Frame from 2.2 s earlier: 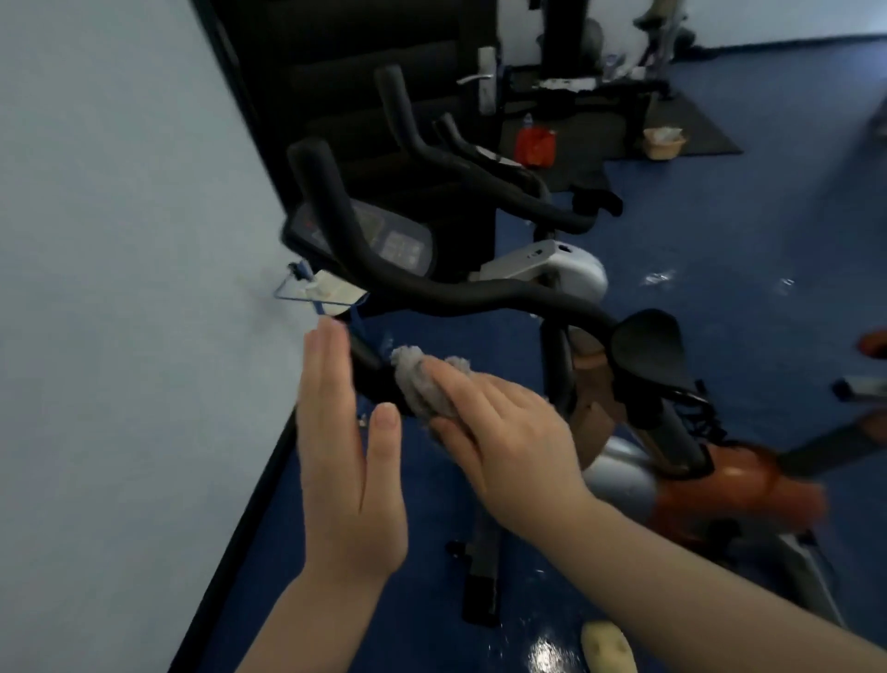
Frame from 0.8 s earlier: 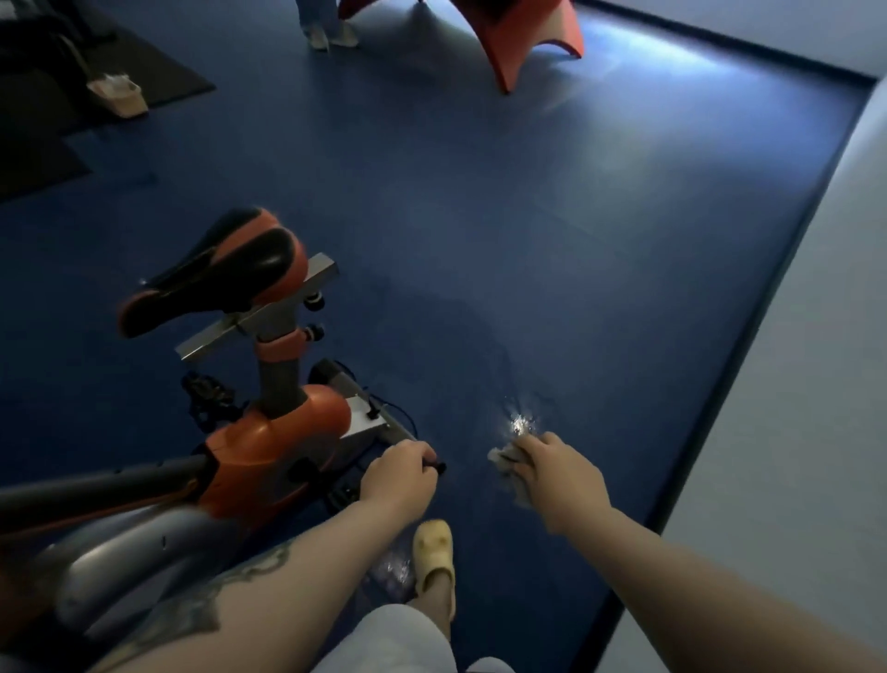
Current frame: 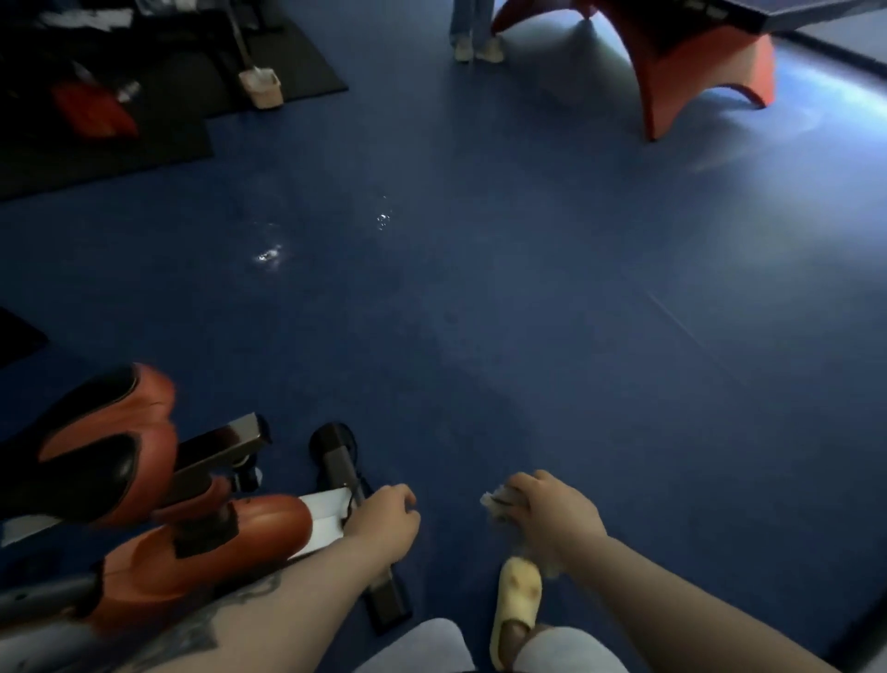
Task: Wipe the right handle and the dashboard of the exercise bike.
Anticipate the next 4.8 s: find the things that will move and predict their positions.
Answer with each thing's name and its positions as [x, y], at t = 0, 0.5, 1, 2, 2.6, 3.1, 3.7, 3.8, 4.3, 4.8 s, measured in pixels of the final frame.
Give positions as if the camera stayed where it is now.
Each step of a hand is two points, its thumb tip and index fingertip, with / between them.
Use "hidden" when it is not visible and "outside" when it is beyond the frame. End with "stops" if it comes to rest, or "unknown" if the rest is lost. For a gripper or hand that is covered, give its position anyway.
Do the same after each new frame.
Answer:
gray cleaning cloth: [502, 505] [465, 384] [374, 257] [104, 232] outside outside outside outside outside outside
left hand: [413, 508]/[416, 497] [433, 390]/[433, 388] [324, 298]/[328, 303] [96, 299]/[106, 301] outside outside outside outside outside outside
right hand: [511, 512]/[509, 491] [470, 378]/[463, 371] [375, 254]/[366, 248] [92, 223]/[91, 234] outside outside outside outside outside outside

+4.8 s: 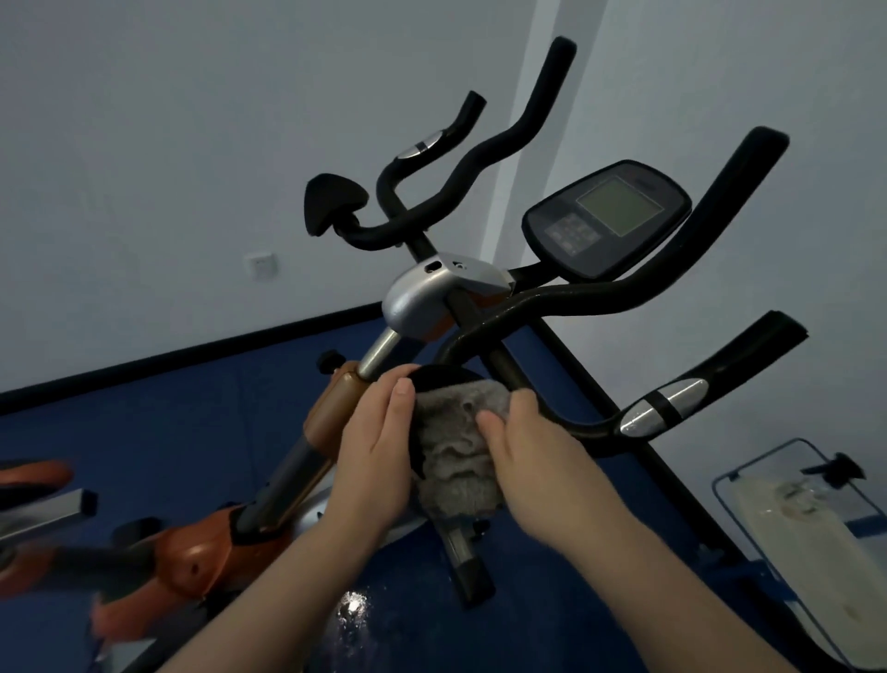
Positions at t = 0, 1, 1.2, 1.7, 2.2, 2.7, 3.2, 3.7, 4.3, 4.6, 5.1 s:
gray cleaning cloth: [456, 451] [431, 379] [406, 393] [435, 416] [479, 426] [547, 424] [690, 375] [611, 434] [508, 377] [503, 357] [571, 438]
left hand: [405, 378]/[435, 368] [375, 351]/[417, 376] [372, 351]/[407, 395] [414, 357]/[446, 350] [419, 367]/[447, 356] [496, 376]/[521, 360] [598, 400]/[569, 417] [512, 360]/[523, 357] [466, 352]/[475, 335] [468, 359]/[485, 345] [579, 352]/[604, 343]
right hand: [474, 406]/[489, 422] [439, 387]/[450, 365] [396, 454]/[392, 414] [420, 459]/[415, 426] [474, 430]/[505, 416] [584, 407]/[579, 403] [702, 385]/[686, 361] [634, 411]/[631, 408] [500, 373]/[521, 358] [489, 364]/[512, 345] [563, 428]/[581, 419]

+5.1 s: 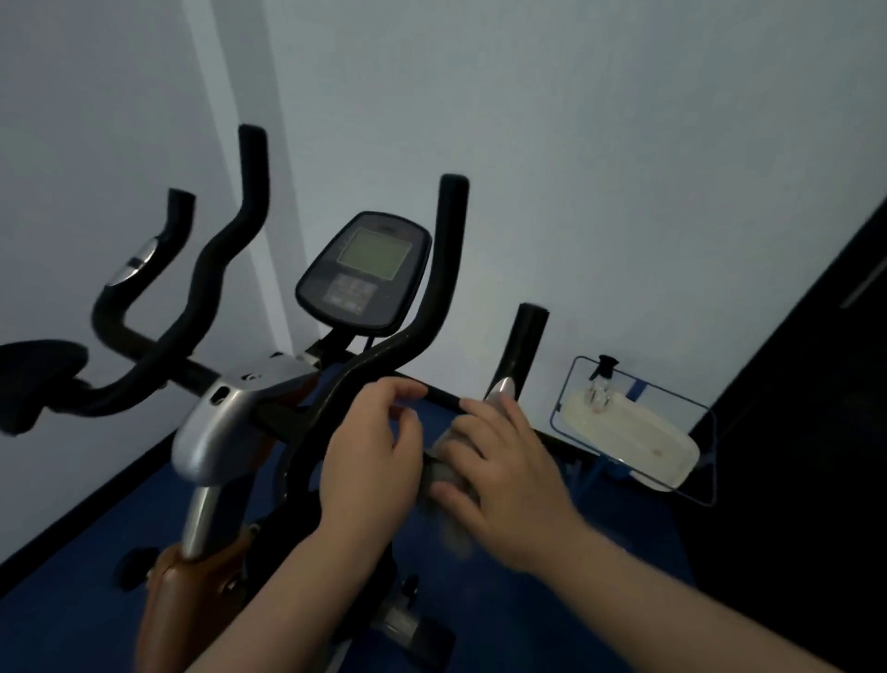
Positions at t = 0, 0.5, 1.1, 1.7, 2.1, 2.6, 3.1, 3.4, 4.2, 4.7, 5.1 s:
gray cleaning cloth: [443, 486] [504, 347] [507, 330] [474, 428] [486, 408] [456, 474] [362, 455] [336, 444] [358, 435] [296, 436] [266, 444]
left hand: [411, 409]/[426, 391] [405, 420]/[419, 404] [408, 419]/[419, 406] [413, 418]/[424, 409] [405, 418]/[422, 408] [317, 478]/[335, 456] [300, 480]/[318, 460] [273, 482]/[291, 462] [260, 469]/[267, 456] [221, 487]/[250, 472] [223, 478]/[251, 468]
right hand: [433, 483]/[442, 461] [503, 311]/[502, 306] [520, 269]/[502, 290] [535, 372]/[509, 362] [515, 381]/[523, 366] [468, 481]/[455, 425] [355, 485]/[388, 447] [334, 474]/[319, 446] [346, 421]/[356, 395] [309, 419]/[285, 422] [285, 434]/[277, 430]

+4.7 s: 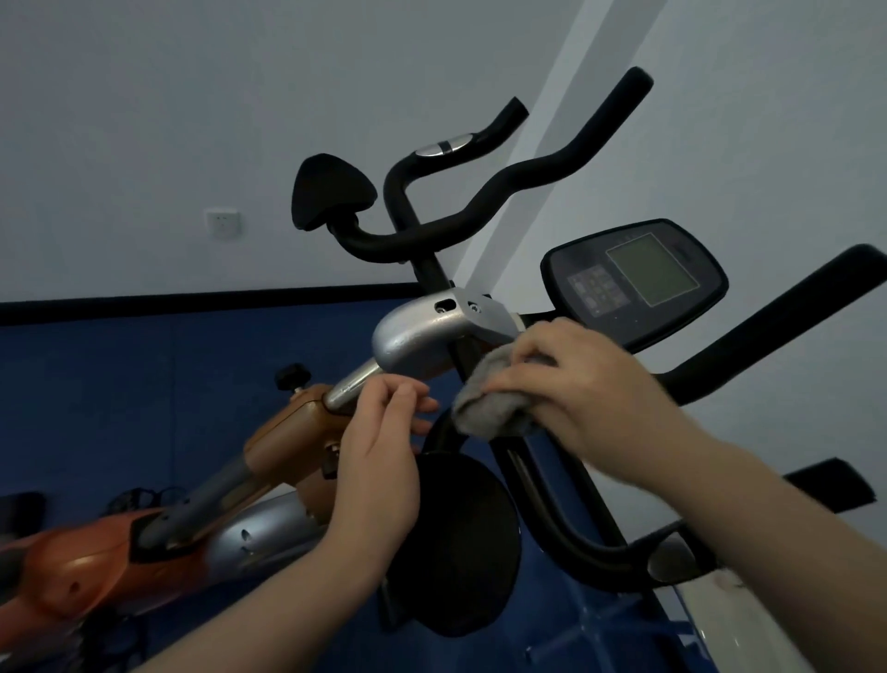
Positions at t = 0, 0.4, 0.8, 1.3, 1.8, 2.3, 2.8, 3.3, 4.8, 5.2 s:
gray cleaning cloth: [491, 397] [463, 384] [482, 377] [601, 353] [596, 358] [645, 368] [641, 367] [688, 353] outside [859, 253]
left hand: [405, 388]/[433, 395] [413, 383]/[440, 395] [463, 350]/[482, 354] [530, 365]/[545, 356] [512, 366]/[534, 356] [518, 371]/[537, 365] [503, 358]/[517, 352] [604, 325]/[616, 332] [690, 349]/[654, 384] [692, 348]/[658, 383]
right hand: [515, 393]/[488, 376] [488, 391]/[476, 377] [501, 384]/[488, 365] [564, 353]/[581, 344] [594, 373]/[599, 335] [660, 354]/[653, 325] [652, 373]/[655, 349] [677, 370]/[669, 354] outside outside

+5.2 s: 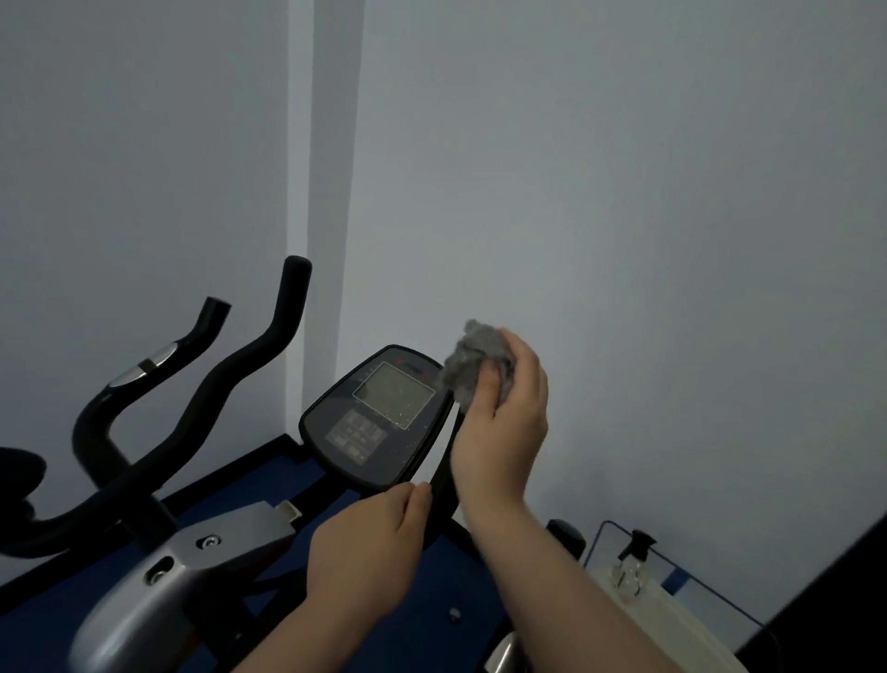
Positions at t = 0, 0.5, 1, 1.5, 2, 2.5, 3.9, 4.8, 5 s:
gray cleaning cloth: [475, 361] [518, 371] [462, 405] [437, 468] [402, 516] [274, 592] [193, 605] [194, 632] [193, 599]
left hand: [422, 476]/[420, 515] [428, 479]/[436, 504] [419, 497]/[432, 518] [356, 528]/[364, 560] [342, 526]/[358, 548] [217, 603]/[247, 594] outside outside outside
right hand: [495, 355]/[492, 331] [524, 396]/[505, 375] [484, 416]/[475, 377] [434, 481]/[420, 442] [393, 538]/[368, 498] [270, 628]/[254, 563] [200, 605]/[170, 608] [172, 664]/[173, 623] [176, 616]/[179, 591]

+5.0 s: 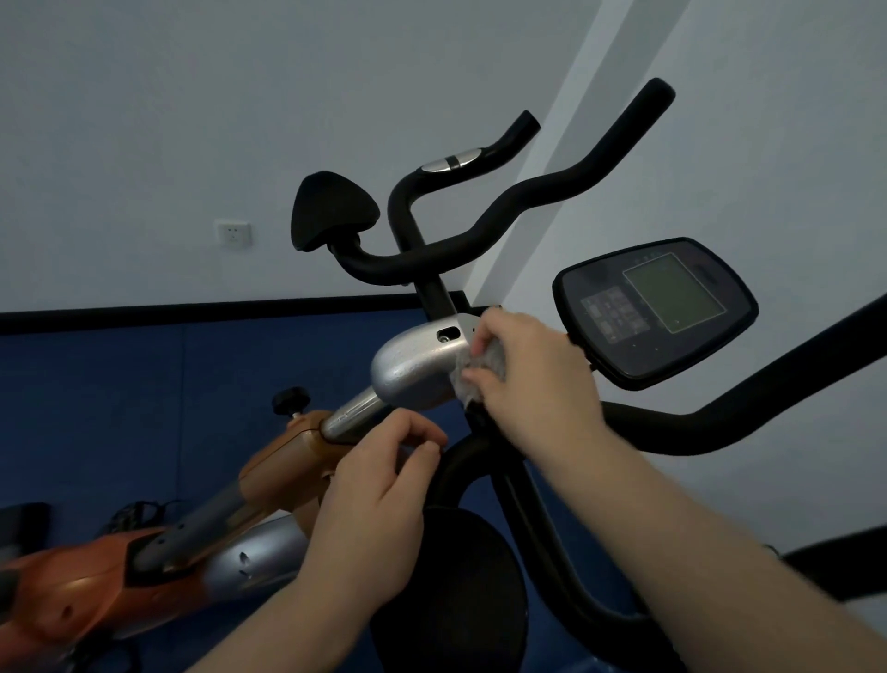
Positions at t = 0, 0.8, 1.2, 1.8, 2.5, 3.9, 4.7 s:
gray cleaning cloth: [477, 370] [374, 371] [388, 350] [503, 325] [648, 327] [617, 288] [592, 280]
left hand: [435, 444]/[452, 444] [346, 380]/[357, 367] [369, 358]/[374, 350] [467, 299]/[486, 286] [537, 290]/[541, 301] [534, 313]/[527, 323] [538, 304]/[527, 319]
right hand: [458, 376]/[472, 358] [357, 369]/[352, 364] [379, 376]/[356, 345] [506, 356]/[524, 332] [662, 297]/[681, 298] [614, 282]/[635, 275] [557, 309]/[578, 263]

